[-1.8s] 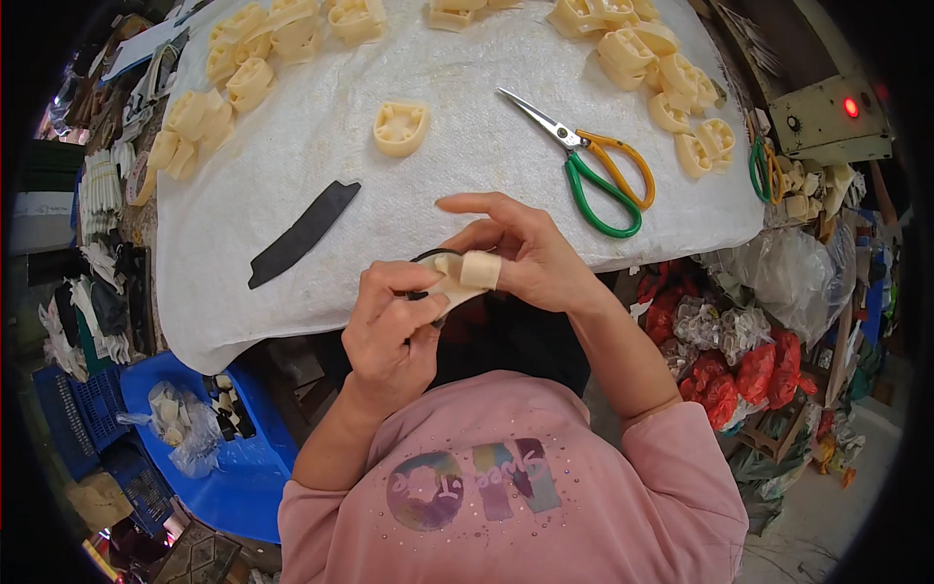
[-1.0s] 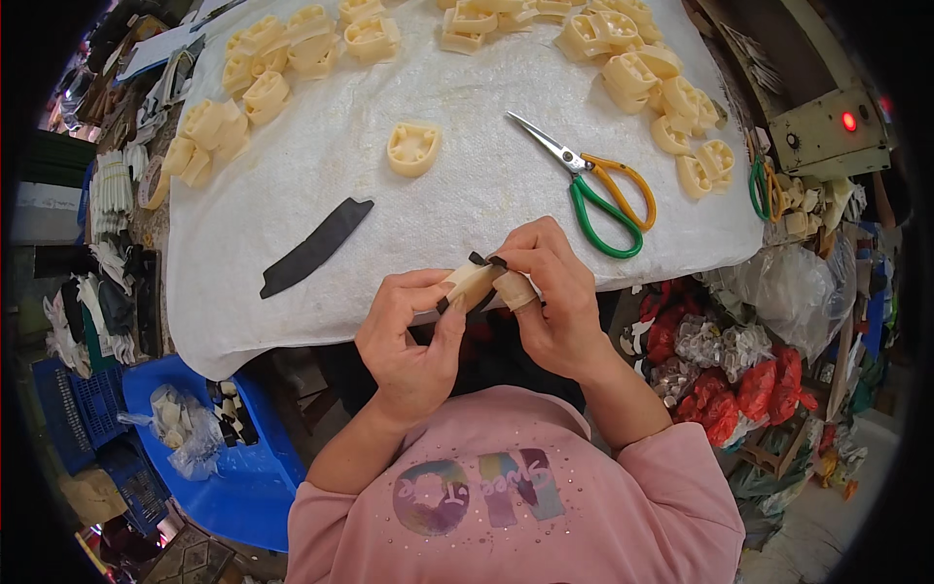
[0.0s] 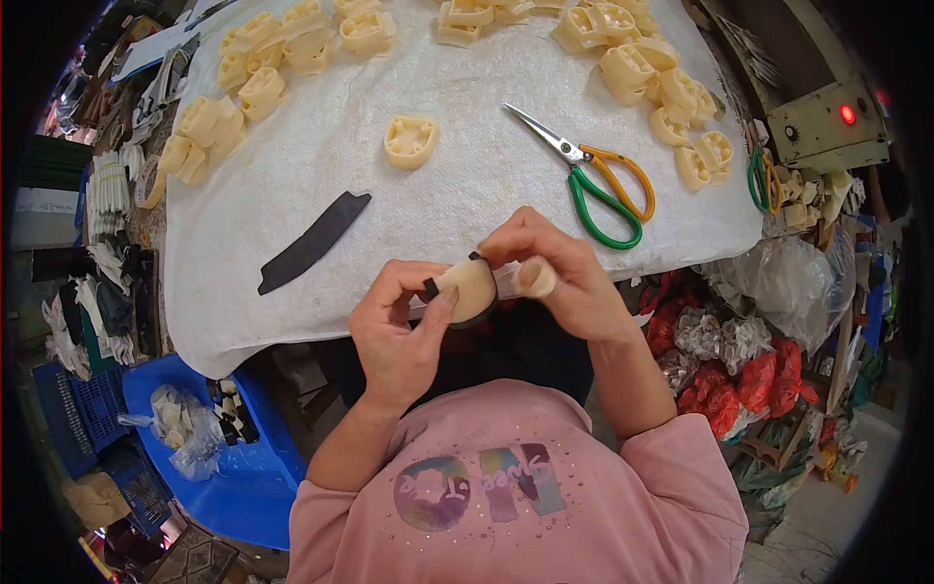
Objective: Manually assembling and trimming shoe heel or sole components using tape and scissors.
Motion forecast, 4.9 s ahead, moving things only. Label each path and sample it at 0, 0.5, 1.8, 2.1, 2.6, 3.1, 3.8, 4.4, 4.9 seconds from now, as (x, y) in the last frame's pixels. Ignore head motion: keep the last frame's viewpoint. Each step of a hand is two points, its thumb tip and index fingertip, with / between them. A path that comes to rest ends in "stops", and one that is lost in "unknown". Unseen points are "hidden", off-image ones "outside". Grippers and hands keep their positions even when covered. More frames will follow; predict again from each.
cream plastic heel with black wrap: (466, 291) (478, 299) (452, 305) (450, 312) (442, 292) (441, 281) (455, 269) (461, 290) (441, 269)
left hand: (456, 290)/(444, 282) (468, 293)/(458, 286) (440, 291)/(454, 240) (392, 302)/(450, 235) (406, 265)/(408, 211) (425, 279)/(408, 218) (476, 306)/(434, 227) (475, 304)/(450, 255) (473, 279)/(418, 243)
right hand: (506, 282)/(487, 256) (496, 278)/(492, 265) (463, 343)/(458, 255) (474, 270)/(446, 245) (454, 291)/(426, 240) (477, 282)/(447, 236) (461, 282)/(454, 234) (473, 255)/(460, 249) (476, 254)/(442, 223)

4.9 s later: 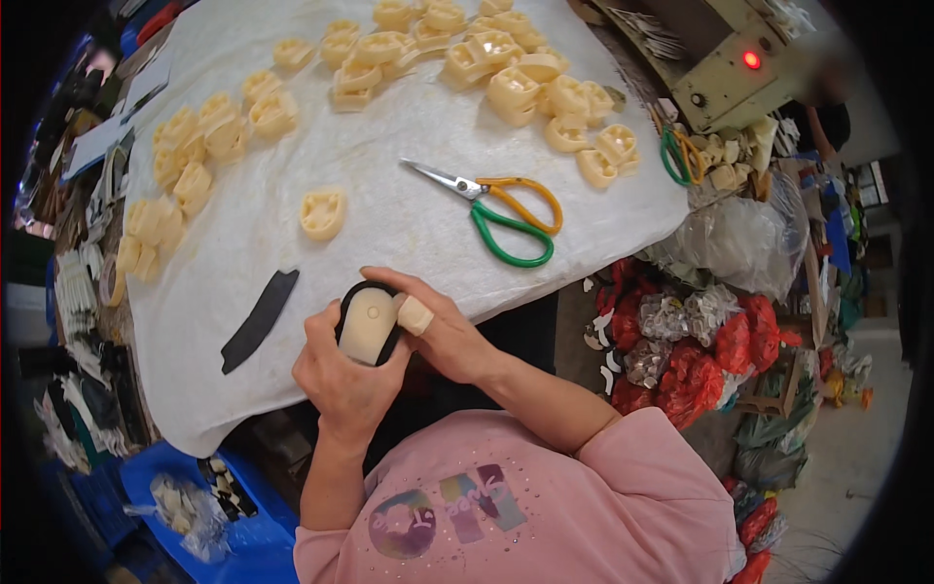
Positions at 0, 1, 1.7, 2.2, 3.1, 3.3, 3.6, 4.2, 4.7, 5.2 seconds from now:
cream plastic heel with black wrap: (369, 323) (310, 333) (343, 342) (338, 333) (338, 337) (342, 338) (347, 337) (353, 328) (366, 319) (356, 322)
scissors with green and yellow handles: (489, 203) (489, 203) (493, 199) (480, 270) (483, 323) (481, 316) (483, 312) (512, 263) (506, 284) (459, 277)
left hand: (402, 326)/(342, 304) (282, 356)/(288, 294) (367, 380)/(324, 309) (368, 360)/(315, 305) (360, 360)/(322, 312) (365, 364)/(328, 313) (375, 360)/(335, 308) (374, 346)/(334, 306) (364, 352)/(344, 299) (359, 351)/(341, 299)
right hand: (396, 303)/(363, 281) outside (547, 226)/(530, 195) (504, 314)/(502, 236) (516, 333)/(478, 281) (517, 316)/(479, 276) (517, 309)/(485, 273) (529, 298)/(505, 232) (488, 312)/(463, 235) (438, 296)/(427, 240)

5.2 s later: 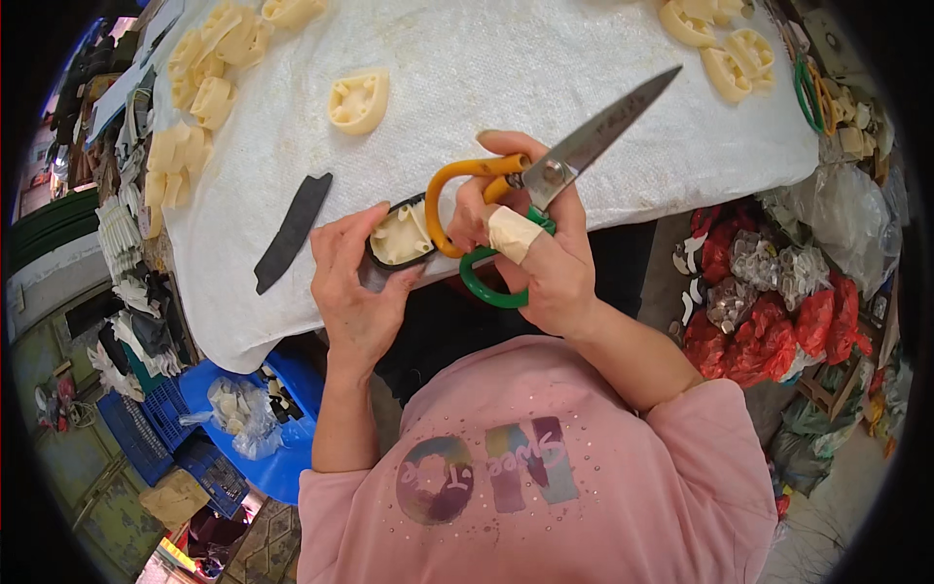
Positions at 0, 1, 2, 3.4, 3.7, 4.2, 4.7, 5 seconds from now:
cream plastic heel with black wrap: (404, 234) (399, 234) (392, 239) (407, 254) (409, 252) (274, 321) (240, 397) (265, 403)
scissors with green and yellow handles: (533, 191) (502, 134) (562, 197) (551, 164) (538, 167) (607, 96) (566, 84) (549, 124)
left hand: (408, 267)/(384, 208) (408, 267)/(379, 209) (410, 261)/(380, 209) (440, 256)/(395, 226) (442, 253)/(401, 223) (359, 315)/(308, 253) (270, 385)/(243, 386) (315, 392)/(264, 378)
right hand: (501, 217)/(489, 137) (466, 160)/(457, 89) (545, 212)/(518, 123) (534, 157)/(516, 89) (508, 172)/(491, 105) (608, 122)/(598, 51) (593, 94)/(576, 57) (381, 283)/(353, 268)

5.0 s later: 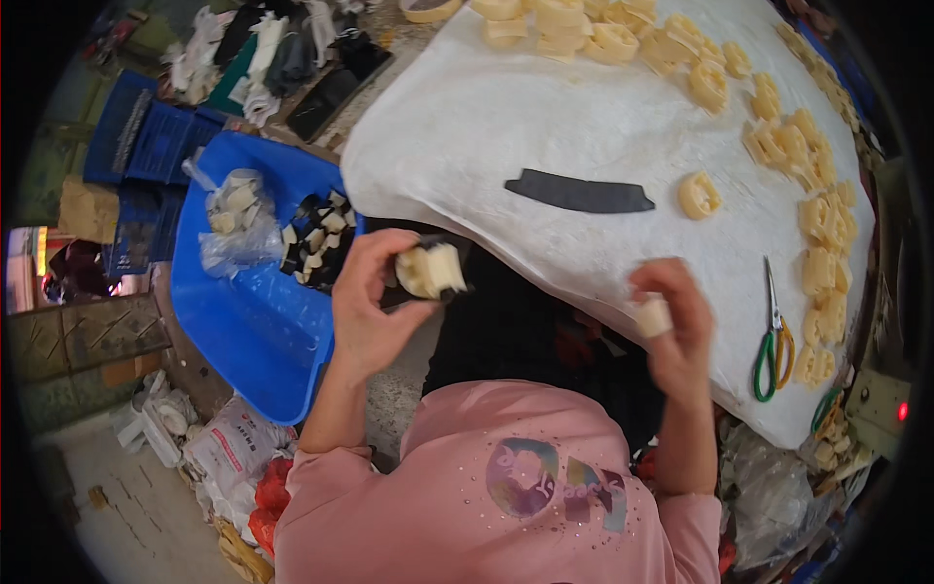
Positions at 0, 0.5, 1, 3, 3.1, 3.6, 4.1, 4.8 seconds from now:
cream plastic heel with black wrap: (429, 270) (527, 326) (524, 313) (307, 238) (311, 250) (314, 338) stops
black curved strip: (579, 193) (579, 193) (579, 193) (575, 193) (568, 193) (593, 208) (755, 280) (692, 249)
black curved strip: hidden hidden hidden hidden hidden hidden (567, 213) (585, 210)
left hand: (430, 301)/(409, 240) (526, 347)/(534, 299) (517, 341)/(517, 281) (324, 245)/(305, 222) (333, 258)/(317, 235) (557, 252)/(564, 230) (554, 182)/(571, 169) (579, 242)/(599, 242)
right hand: (642, 305)/(642, 279) (565, 319)/(553, 300) (577, 313)/(566, 278) (619, 227)/(617, 201) (601, 214)/(593, 190) (614, 241)/(618, 234) (755, 284)/(759, 279) (707, 283)/(726, 277)

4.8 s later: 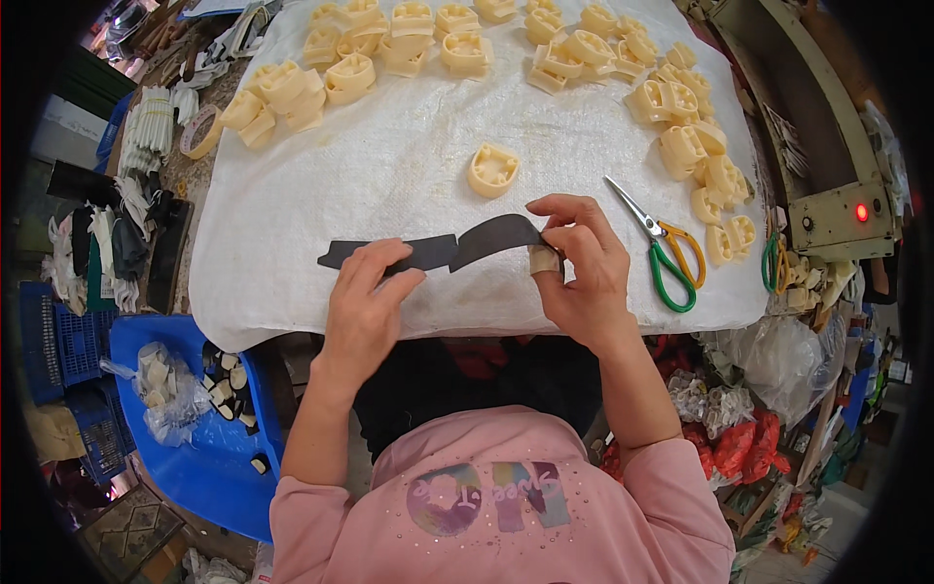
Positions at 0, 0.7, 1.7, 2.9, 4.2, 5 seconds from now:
cream plastic heel: (493, 169) (490, 160) (520, 327) (508, 304) (518, 328) (512, 316)
black curved strip: (504, 232) (406, 260) (465, 293) (480, 289) (516, 310) (514, 303)
left hand: (400, 286)/(414, 277) (390, 252)/(421, 221) (426, 295)/(482, 268) (438, 302)/(453, 278) (506, 320)/(530, 301) (482, 320)/(484, 312)
right hand: (539, 254)/(549, 240) (483, 175)/(507, 152) (543, 315)/(550, 306) (528, 324)/(510, 302) (530, 344)/(516, 326) (528, 335)/(522, 312)

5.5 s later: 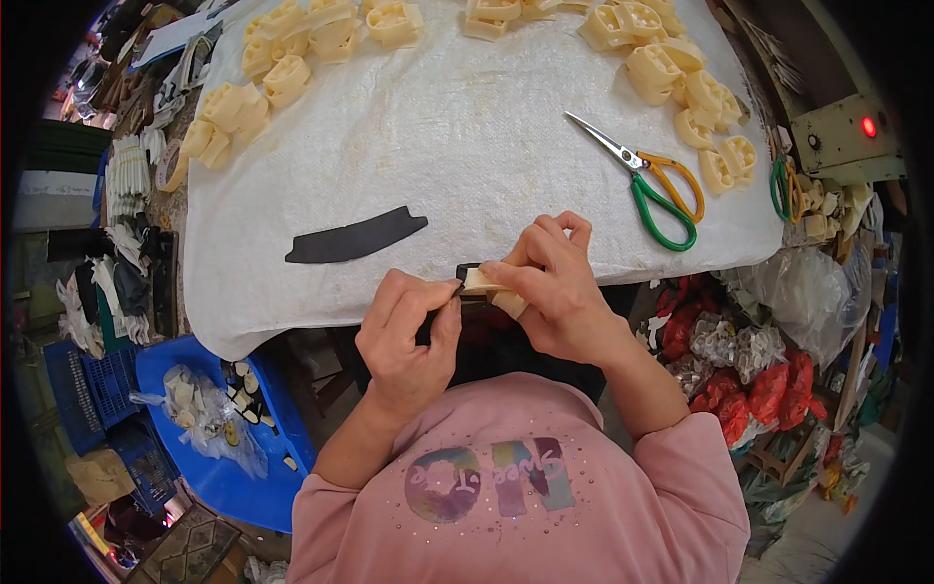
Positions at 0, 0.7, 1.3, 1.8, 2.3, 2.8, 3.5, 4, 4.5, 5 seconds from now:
cream plastic heel: (482, 282) (485, 303) (454, 277) (470, 307) (487, 289) (489, 288) (513, 329) (491, 302) (509, 297) (510, 281)
black curved strip: (466, 273) (468, 296) (440, 242) (492, 272) (483, 262) (482, 263) (511, 295) (496, 335) (483, 302) (497, 248)
left hand: (446, 295)/(449, 287) (476, 295)/(459, 297) (450, 306)/(446, 303) (457, 333)/(451, 339) (479, 320)/(483, 316) (480, 321)/(485, 317) (491, 349)/(499, 350) (481, 293)/(470, 288) (510, 306)/(498, 296) (505, 351)/(508, 313)
right hand: (507, 297)/(488, 278) (497, 315)/(475, 295) (485, 320)/(460, 302) (547, 269)/(525, 258) (533, 284)/(506, 269) (533, 273)/(510, 270) (520, 342)/(497, 268) (513, 292)/(503, 269) (508, 291)/(525, 280) (522, 317)/(521, 224)

